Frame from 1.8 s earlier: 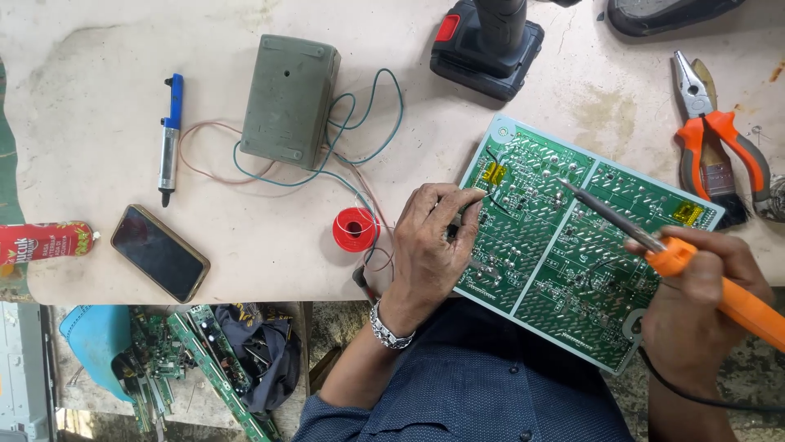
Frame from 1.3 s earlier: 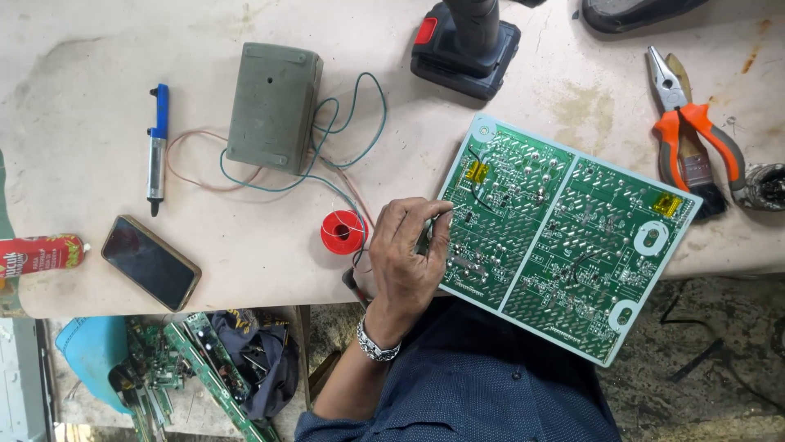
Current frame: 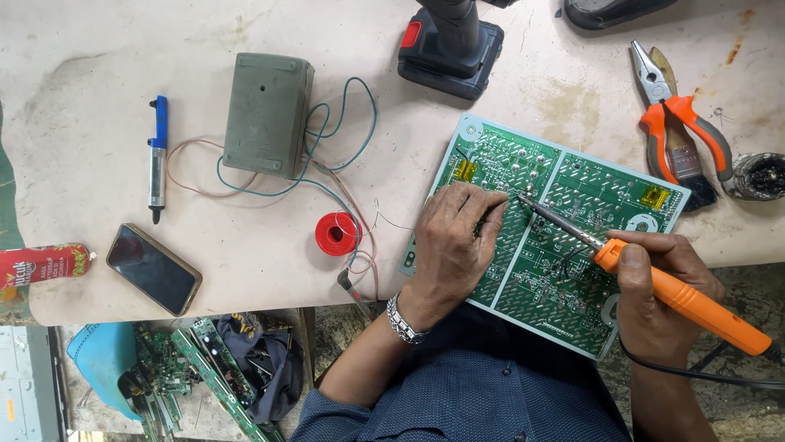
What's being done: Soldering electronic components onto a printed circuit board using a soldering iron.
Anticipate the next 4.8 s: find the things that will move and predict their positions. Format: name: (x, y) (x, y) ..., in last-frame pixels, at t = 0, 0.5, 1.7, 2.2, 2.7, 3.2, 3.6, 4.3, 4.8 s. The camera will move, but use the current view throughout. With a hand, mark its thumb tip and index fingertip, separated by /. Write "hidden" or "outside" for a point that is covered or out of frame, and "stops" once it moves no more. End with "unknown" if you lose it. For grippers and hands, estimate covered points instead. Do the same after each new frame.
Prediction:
orange soldering iron: (632, 268) (633, 268) (620, 245) (626, 235) (632, 215) (634, 208) (636, 195) stops
thin silver solder wire: (512, 196) (509, 193) (484, 189) stops
left hand: (504, 201)/(502, 197) (503, 199)/(500, 191) (478, 196)/(477, 188) stops
right hand: (633, 247)/(619, 237) (631, 247)/(619, 239) (613, 222)/(601, 218) (609, 212)/(599, 210) (611, 199)/(601, 196) (613, 193)/(603, 188) (614, 174)/(604, 180) stops

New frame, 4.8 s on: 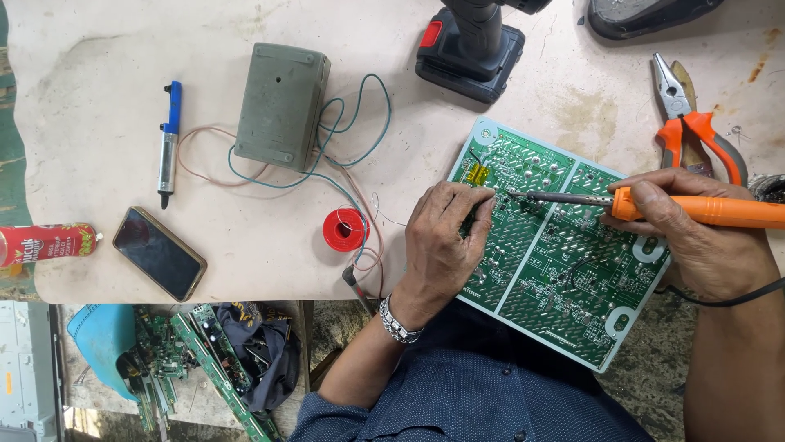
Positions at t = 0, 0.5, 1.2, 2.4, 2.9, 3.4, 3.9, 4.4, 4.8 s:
orange soldering iron: (648, 206) (650, 210) (647, 215) (644, 236) (641, 235) (643, 239) (632, 257) stops
thin silver solder wire: (499, 193) (504, 194) (504, 194) (505, 193) (483, 198) stops
left hand: (490, 199)/(490, 191) (496, 201)/(496, 195) (497, 199)/(497, 192) (501, 200)/(500, 194) (478, 208)/(475, 195) stops
right hand: (631, 184)/(620, 187) (634, 182)/(623, 190) (628, 198)/(619, 195) (626, 218)/(615, 206) (623, 219)/(613, 207) (624, 219)/(617, 209) (611, 243)/(609, 221) (614, 242)/(614, 221) (619, 236)/(615, 217)

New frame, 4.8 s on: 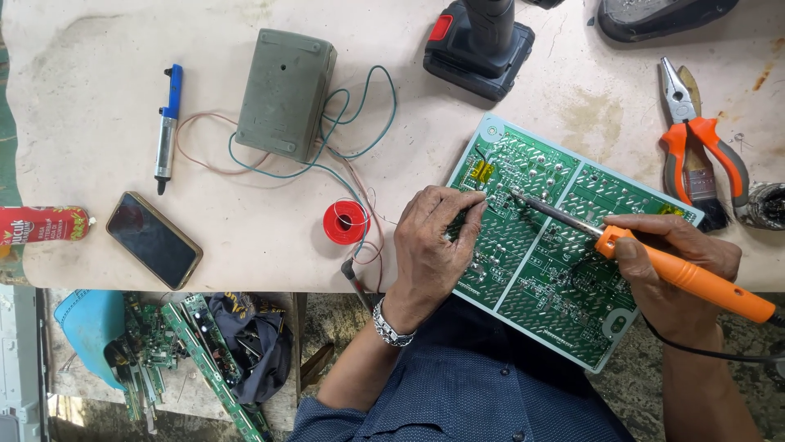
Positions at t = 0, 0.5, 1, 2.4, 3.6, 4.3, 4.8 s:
orange soldering iron: (637, 254) (640, 252) (639, 253) (766, 349) (630, 296) stops
thin silver solder wire: (489, 195) (490, 196) (489, 195) (453, 241) (510, 219) stops
left hand: (483, 203)/(482, 195) (483, 204)/(482, 196) (483, 203)/(483, 195) (442, 253)/(444, 238) (504, 224)/(502, 215) stops
right hand: (622, 238)/(618, 219) (626, 232)/(620, 218) (624, 233)/(618, 218) (777, 370)/(783, 329) (626, 273)/(618, 260) (624, 273)/(617, 260) (634, 275)/(626, 260)

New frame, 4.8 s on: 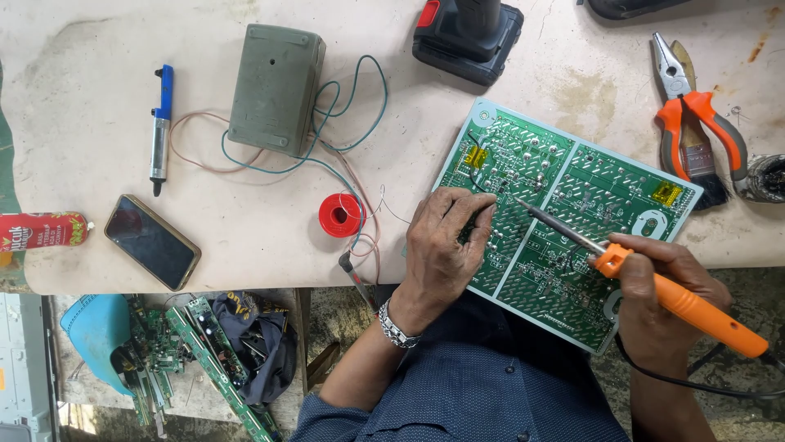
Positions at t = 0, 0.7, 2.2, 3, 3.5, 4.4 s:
orange soldering iron: (634, 273) (632, 275) (672, 282) (671, 268) (600, 280) (591, 271)
large green circuit board: (536, 220) (536, 220) (536, 220) (526, 199) (531, 189) (534, 177)
thin silver solder wire: (500, 198) (504, 202) (440, 203) (419, 190) (415, 176) (453, 203)
left hand: (492, 207)/(492, 197) (499, 209)/(496, 200) (435, 212)/(429, 200) (413, 197)/(409, 189) (410, 184)/(406, 176) (448, 217)/(441, 205)
right hand: (632, 252)/(624, 238) (627, 250)/(615, 239) (694, 277)/(668, 255) (702, 272)/(669, 239) (621, 278)/(615, 251) (590, 253)/(588, 232)

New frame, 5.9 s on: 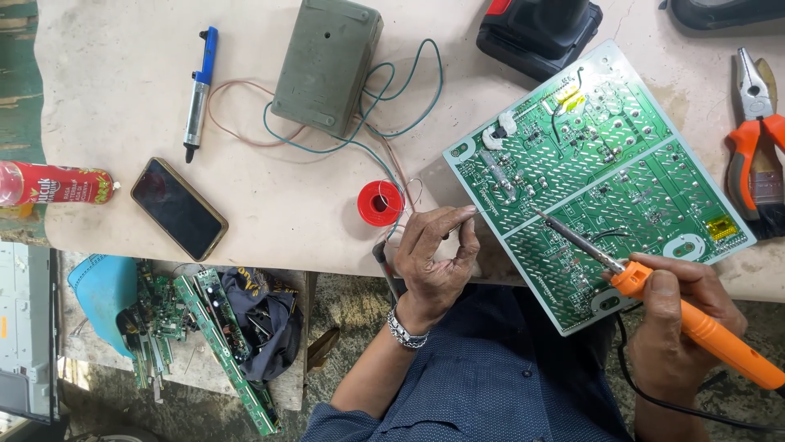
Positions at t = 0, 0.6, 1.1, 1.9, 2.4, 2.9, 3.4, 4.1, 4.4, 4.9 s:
orange soldering iron: (648, 290) (643, 292) (611, 300) (607, 299) (601, 299) (596, 303) (589, 305) stops
right hand: (663, 273)/(644, 263) (657, 273)/(641, 266) (620, 279)/(601, 269) (618, 280)/(600, 269) (610, 281)/(598, 268) (601, 284)/(597, 270) (594, 287)/(591, 274) stops

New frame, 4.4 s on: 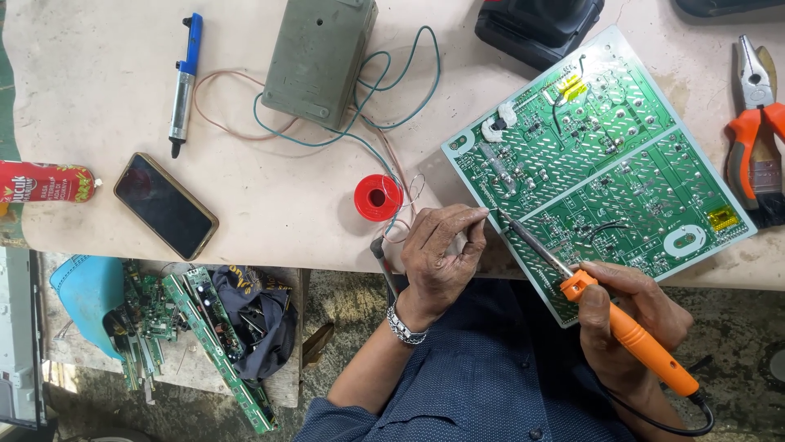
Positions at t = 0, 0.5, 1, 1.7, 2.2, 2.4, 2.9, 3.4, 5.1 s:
orange soldering iron: (592, 300) (591, 298) (592, 296) (595, 293) (595, 292) (595, 292) (594, 292) (595, 296) (574, 304)
right hand: (597, 283)/(595, 270) (599, 282)/(594, 269) (596, 280)/(594, 265) (591, 281)/(594, 264) (591, 280)/(595, 261) (592, 280)/(594, 261) (591, 282)/(594, 262) (594, 281)/(595, 264) (570, 298)/(581, 275)

